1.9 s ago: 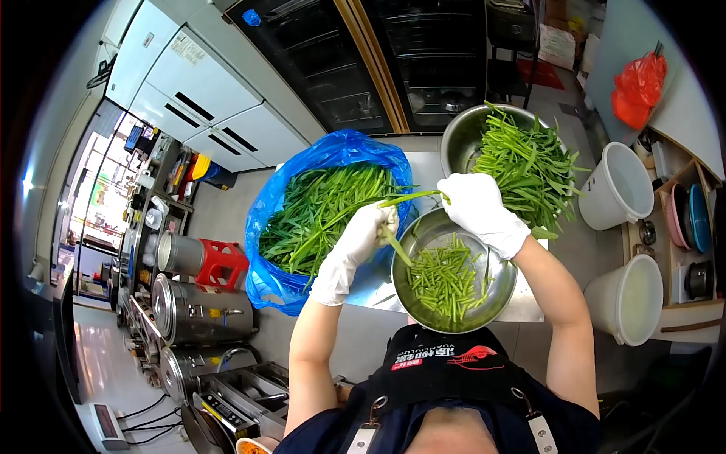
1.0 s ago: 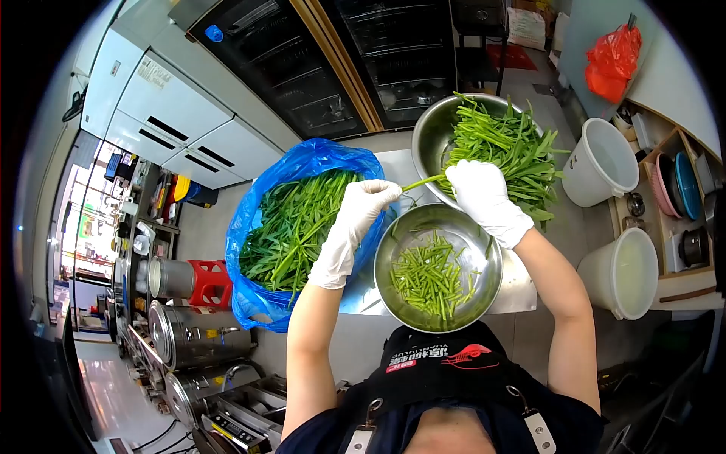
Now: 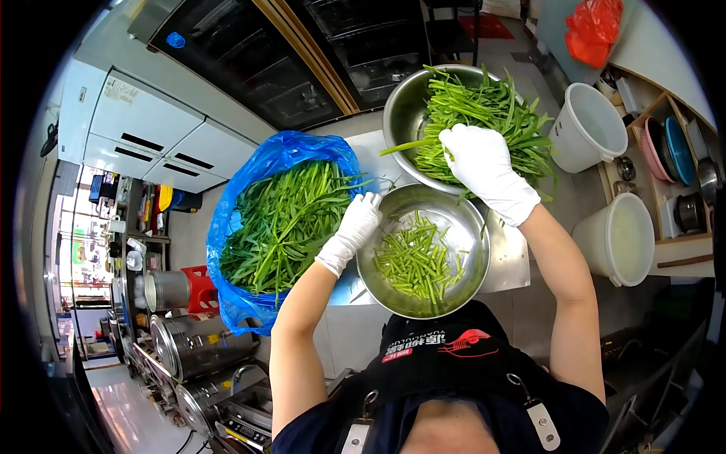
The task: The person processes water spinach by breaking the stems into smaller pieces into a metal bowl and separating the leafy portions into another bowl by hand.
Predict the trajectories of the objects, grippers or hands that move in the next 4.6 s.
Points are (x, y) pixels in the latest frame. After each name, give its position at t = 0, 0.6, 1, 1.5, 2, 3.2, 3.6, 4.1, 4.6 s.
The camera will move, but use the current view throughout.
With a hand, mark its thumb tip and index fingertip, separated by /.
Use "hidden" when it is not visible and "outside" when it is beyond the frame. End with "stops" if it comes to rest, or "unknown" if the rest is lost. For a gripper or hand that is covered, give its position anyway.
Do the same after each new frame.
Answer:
leafy water spinach stalk: (440, 141) (454, 142) (447, 144) (419, 167) (362, 201) (396, 216) (544, 97) (467, 87) hidden
left hand: (375, 218)/(374, 215) (396, 214)/(396, 216) (374, 184)/(371, 174) (377, 206)/(374, 190) (299, 247)/(299, 242) (342, 260)/(353, 258) (401, 269)/(408, 265) (405, 258)/(411, 254) (430, 263)/(428, 251)
right hand: (452, 149)/(452, 145) (461, 150)/(463, 146) (457, 148)/(458, 147) (419, 177)/(420, 177) (418, 202)/(414, 192) (356, 259)/(357, 250) (519, 51)/(517, 47) (427, 88)/(431, 86) (467, 56)/(469, 53)

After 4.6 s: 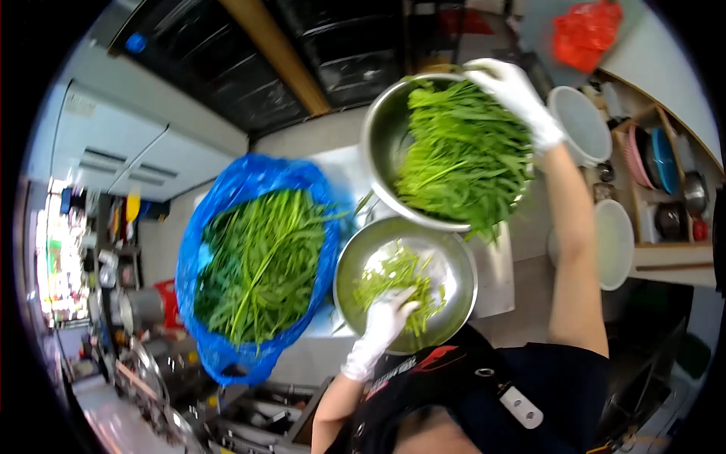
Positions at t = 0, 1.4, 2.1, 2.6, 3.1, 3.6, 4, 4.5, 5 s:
left hand: (415, 304)/(412, 290) (363, 320)/(361, 314) (380, 282)/(378, 287) (388, 295)/(387, 294) (362, 294)/(365, 290) (343, 300)/(341, 294) (391, 287)/(386, 280) (398, 296)/(397, 292) (396, 310)/(385, 298)
right hand: (470, 75)/(469, 69) (411, 287)/(411, 285) (418, 279)/(419, 277) (406, 287)/(406, 275) (400, 293)/(400, 289) (413, 275)/(412, 271) (410, 275)/(411, 266) (399, 281)/(395, 277) (396, 263)/(398, 261)

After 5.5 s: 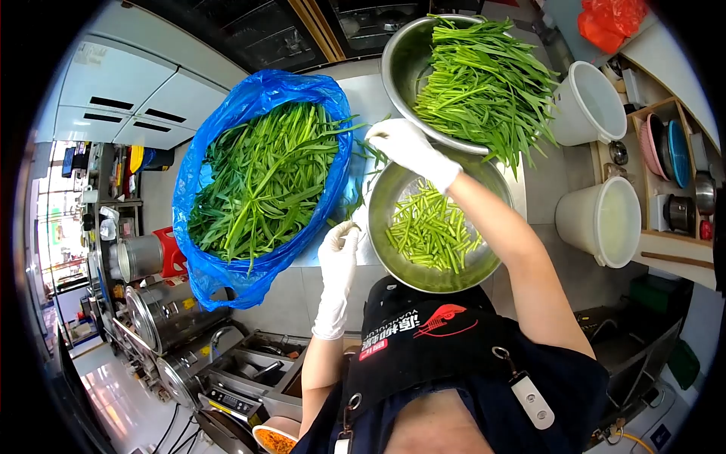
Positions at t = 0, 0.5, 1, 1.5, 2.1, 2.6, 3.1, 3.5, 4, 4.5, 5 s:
left hand: (356, 231)/(353, 223) (430, 210)/(424, 207) (414, 205)/(408, 204) (382, 202)/(377, 192) (428, 183)/(425, 183) (397, 180)/(393, 178) (353, 205)/(354, 199) (372, 195)/(372, 190) (397, 201)/(394, 198) (351, 189)/(349, 190) (373, 211)/(363, 197)
right hand: (374, 143)/(372, 140) (420, 174)/(415, 168) (450, 196)/(446, 184) (451, 189)/(445, 185) (456, 187)/(454, 183) (466, 194)/(465, 188) (457, 190)/(456, 186) (453, 183)/(455, 183) (441, 226)/(442, 217) (434, 270)/(429, 260) (426, 262)/(418, 253)

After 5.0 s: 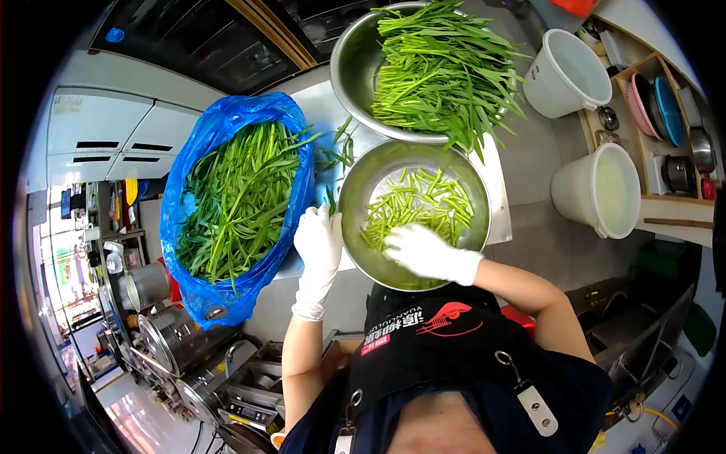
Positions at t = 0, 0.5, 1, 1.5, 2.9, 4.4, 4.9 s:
left hand: (338, 218)/(326, 206) (345, 233)/(327, 217) (331, 230)/(325, 220) (321, 245)/(312, 237) (372, 219)/(369, 217) (323, 230)/(326, 224) (337, 255)/(331, 249)
right hand: (401, 261)/(392, 253) (447, 239)/(446, 231) (425, 195)/(422, 192) (418, 188)/(418, 188) (406, 221)/(404, 215) (406, 209)/(409, 209) (322, 187)/(326, 186)

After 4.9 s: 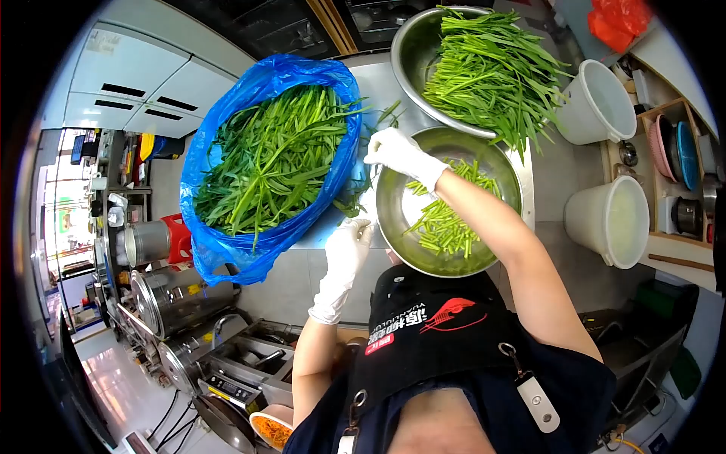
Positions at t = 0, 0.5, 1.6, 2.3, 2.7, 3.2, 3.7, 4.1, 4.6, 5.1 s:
left hand: (371, 227)/(365, 221) (390, 229)/(389, 226) (395, 216)/(383, 200) (469, 211)/(469, 211) (461, 220)/(457, 209) (382, 211)/(382, 204) (353, 225)/(345, 209) (213, 217)/(212, 214) (199, 203)/(200, 203) (201, 222)/(203, 220)
right hand: (369, 156)/(372, 157) (488, 189)/(486, 189) (489, 187)/(492, 188) (472, 207)/(472, 209) (479, 195)/(479, 200) (379, 138)/(373, 137) (377, 136)/(370, 131) (343, 149)/(343, 149) (349, 170)/(350, 168) (344, 181)/(345, 177)

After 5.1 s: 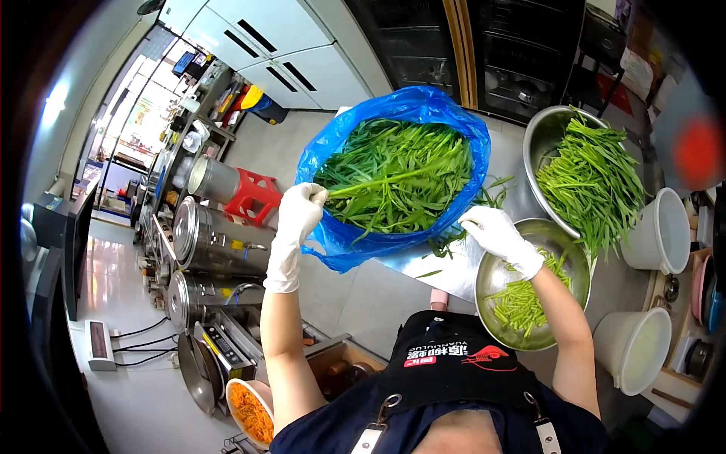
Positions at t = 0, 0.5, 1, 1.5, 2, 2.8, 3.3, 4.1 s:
long water spinach stalk: (397, 177) (399, 150) (419, 156) (440, 164) (453, 158) (467, 195) (477, 208) (480, 213)
left hand: (323, 194)/(324, 193) (325, 195)/(330, 203) (357, 188)/(364, 199) (399, 198)/(404, 207) (401, 217)/(400, 219) (401, 239)/(400, 234) (405, 229)/(404, 223) (427, 224)/(427, 224)
right hand: (466, 225)/(465, 222) (442, 220)/(439, 216) (456, 200)/(453, 194) (418, 205)/(416, 193) (477, 204)/(478, 200) (475, 191)/(473, 192) (478, 207)/(478, 204) (451, 224)/(447, 210)

